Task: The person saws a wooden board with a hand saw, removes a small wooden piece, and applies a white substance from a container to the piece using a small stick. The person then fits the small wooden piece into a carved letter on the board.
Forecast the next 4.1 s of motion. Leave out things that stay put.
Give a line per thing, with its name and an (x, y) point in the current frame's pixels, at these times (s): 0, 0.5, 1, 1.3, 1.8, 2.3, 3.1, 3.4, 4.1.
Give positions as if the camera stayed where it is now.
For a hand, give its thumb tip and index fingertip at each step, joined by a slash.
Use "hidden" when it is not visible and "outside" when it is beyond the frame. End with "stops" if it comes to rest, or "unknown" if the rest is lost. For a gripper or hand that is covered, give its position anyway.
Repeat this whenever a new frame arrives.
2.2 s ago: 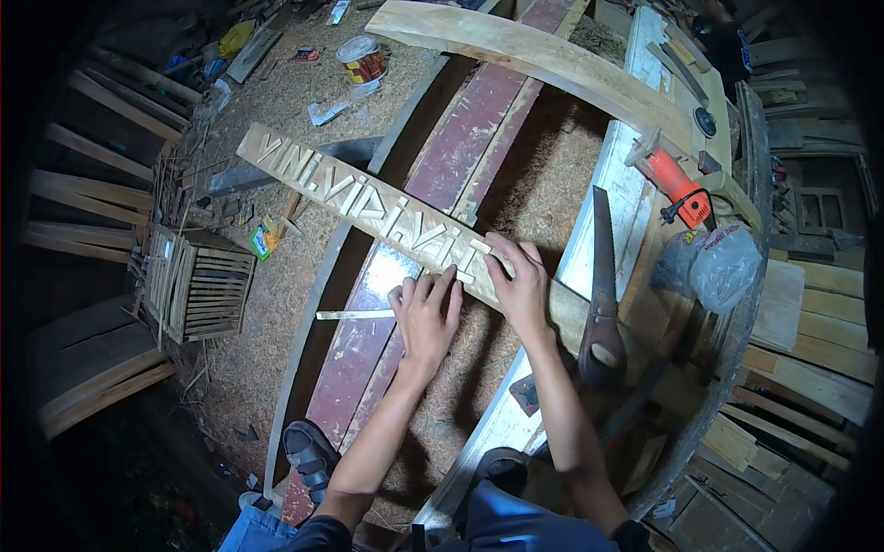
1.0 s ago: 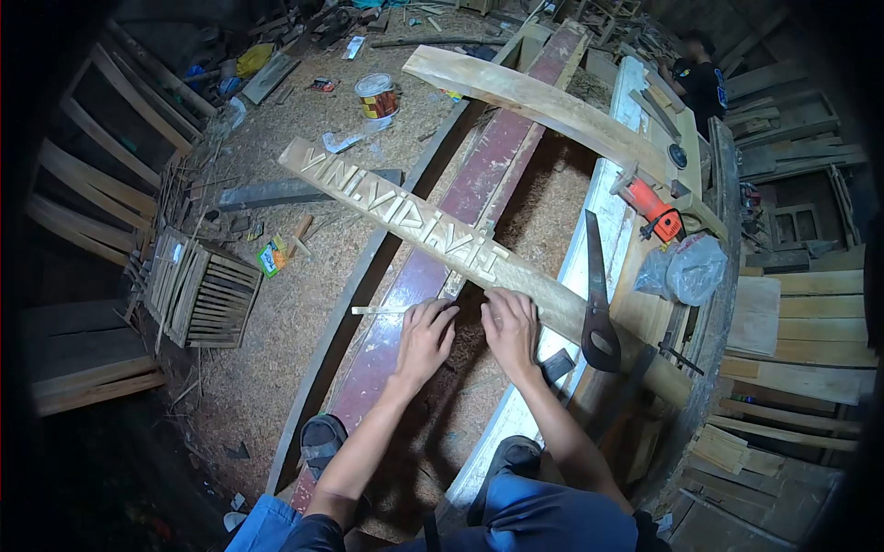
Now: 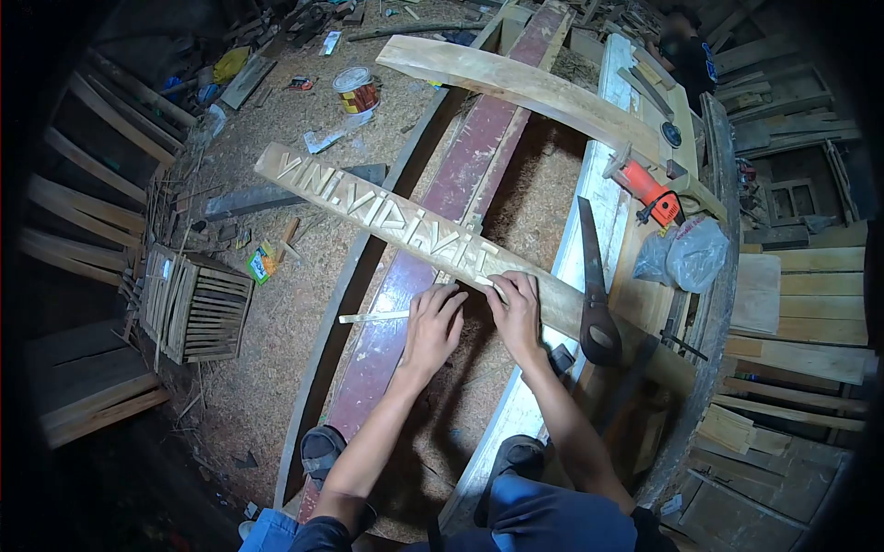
left hand: (459, 310)/(463, 291) (467, 297)/(472, 263) (469, 298)/(476, 265) (472, 296)/(477, 263) (475, 289)/(483, 264) (476, 290)/(482, 263) (469, 301)/(476, 274) (469, 309)/(475, 282) (471, 298)/(478, 273)
right hand: (490, 286)/(495, 273) (494, 279)/(498, 269) (492, 280)/(496, 268) (501, 258)/(506, 244) (503, 254)/(506, 243) (502, 255)/(504, 243) (506, 278)/(511, 262) (502, 289)/(507, 274) (494, 285)/(498, 273)

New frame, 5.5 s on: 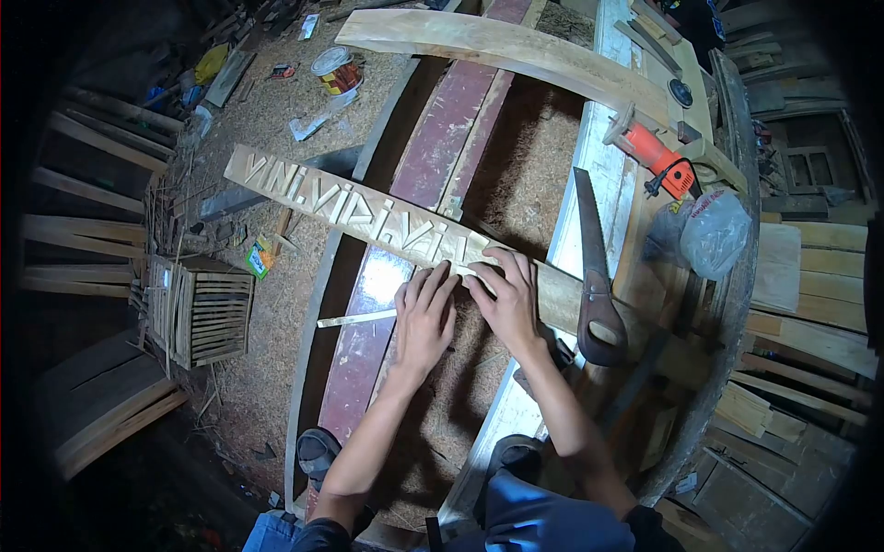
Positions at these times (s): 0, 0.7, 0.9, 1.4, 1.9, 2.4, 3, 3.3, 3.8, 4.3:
left hand: (449, 302)/(455, 273) (449, 298)/(455, 254) (451, 300)/(459, 255) (454, 295)/(457, 254) (466, 274)/(462, 251) (461, 278)/(462, 258) (461, 278)/(457, 251) (463, 297)/(458, 269) (439, 361)/(426, 331) (146, 409)/(135, 392)
right hand: (471, 276)/(477, 264) (475, 270)/(480, 257) (476, 270)/(480, 257) (482, 257)/(490, 236) (483, 251)/(484, 237) (476, 269)/(479, 249) (476, 270)/(482, 246) (473, 285)/(480, 260) (463, 367)/(458, 329) (182, 443)/(151, 418)

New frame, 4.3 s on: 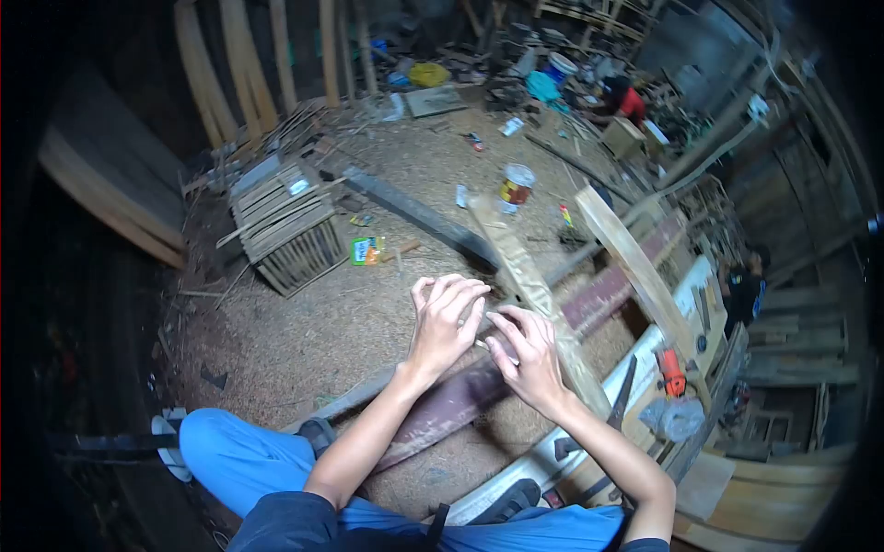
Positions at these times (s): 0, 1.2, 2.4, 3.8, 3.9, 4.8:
square plastic glue container: (298, 186) (298, 186) (298, 186) (222, 100) (201, 105) (203, 185)
thin wooden glue applicator stick: hidden (285, 185) (285, 185) (221, 96) (205, 99) (216, 165)
left hand: (480, 301)/(484, 286) (166, 227)/(165, 221) (274, 172)/(279, 162) (199, 104)/(224, 73) (180, 106)/(208, 70) (172, 186)/(225, 128)
right hand: (492, 341)/(492, 311) (199, 224)/(205, 218) (279, 178)/(296, 160) (194, 99)/(223, 69) (175, 111)/(200, 74) (178, 155)/(194, 151)

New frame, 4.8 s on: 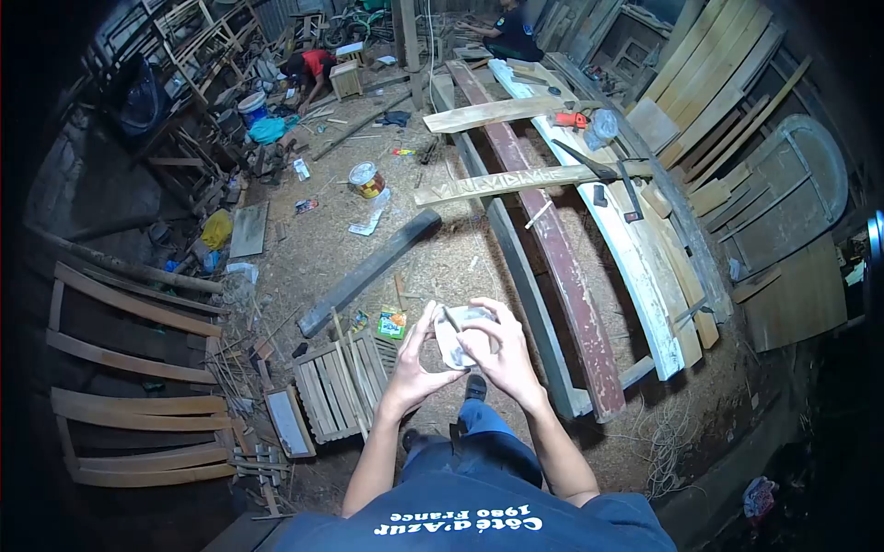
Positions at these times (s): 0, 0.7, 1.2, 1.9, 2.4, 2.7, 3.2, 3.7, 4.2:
square plastic glue container: (466, 337) (504, 232) (492, 167) (535, 135) (561, 141) (573, 143) (585, 136) (589, 135) (582, 132)
thin wooden glue applicator stick: (452, 322) (522, 235) (500, 169) (552, 130) (570, 126) (584, 130) (594, 128) (601, 130) (592, 129)
left hand: (462, 370)/(433, 299) (497, 257)/(482, 197) (486, 188)/(465, 136) (536, 153)/(517, 113) (572, 155)/(544, 126) (584, 156)/(556, 128) (593, 151)/(569, 116) (589, 148)/(576, 110) (583, 146)/(570, 108)
right hand: (461, 340)/(464, 320) (525, 221)/(532, 212) (498, 157)/(498, 149) (549, 126)/(550, 122) (572, 123)/(568, 123) (588, 126)/(585, 126) (598, 123)/(595, 123) (600, 124)/(597, 123) (589, 125)/(586, 124)

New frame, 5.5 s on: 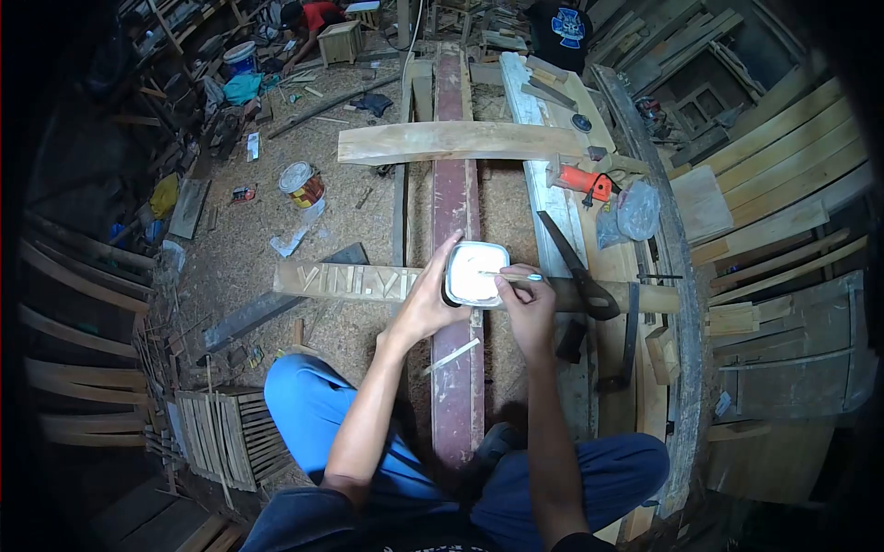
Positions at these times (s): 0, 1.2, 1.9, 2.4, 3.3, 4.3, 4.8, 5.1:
small wooden letter piece: hidden hidden hidden hidden (499, 285) (511, 276) (508, 281) (519, 288)
square plastic glue container: (477, 275) (453, 229) (455, 228) (458, 236) stops
thin wooden glue applicator stick: (512, 276) (469, 239) (490, 233) (535, 280) (535, 293) (573, 300) (590, 294) (592, 301)
left hand: (469, 307)/(458, 229) (453, 253)/(430, 207) (462, 252)/(430, 203) (495, 298)/(492, 269) (501, 294)/(495, 273) (514, 294)/(514, 254) (508, 301)/(504, 256) (518, 309)/(518, 264)
right hand: (499, 276)/(502, 269) (468, 237)/(469, 235) (484, 229)/(482, 227) (531, 283)/(532, 276) (532, 292)/(532, 285) (569, 311)/(581, 292) (583, 300)/(594, 288) (582, 306)/(598, 297)

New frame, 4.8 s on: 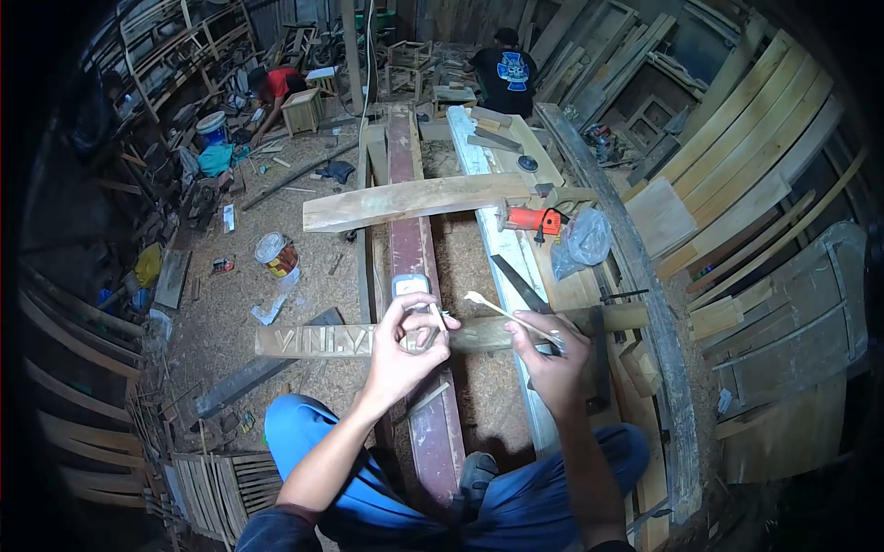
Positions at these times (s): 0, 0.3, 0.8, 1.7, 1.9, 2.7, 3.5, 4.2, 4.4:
small wooden letter piece: (439, 319) (449, 324) (455, 326) (449, 304) (447, 302) (456, 305) (450, 301) (457, 308) (459, 310)
thin wooden glue applicator stick: (514, 319) (516, 324) (495, 317) (476, 336) (475, 337) (486, 335) (507, 320) (518, 319) (518, 312)
left hand: (443, 337)/(433, 297) (453, 342)/(445, 302) (458, 339)/(449, 305) (455, 320)/(442, 282) (450, 316)/(437, 280) (458, 325)/(448, 280) (452, 319)/(442, 275) (460, 326)/(450, 280) (464, 327)/(454, 279)
right hand: (510, 325)/(516, 312) (509, 331)/(520, 320) (490, 321)/(496, 308) (473, 345)/(480, 330) (470, 350)/(475, 335) (475, 344)/(480, 326) (512, 328)/(507, 314) (525, 318)/(517, 308) (526, 314)/(519, 304)

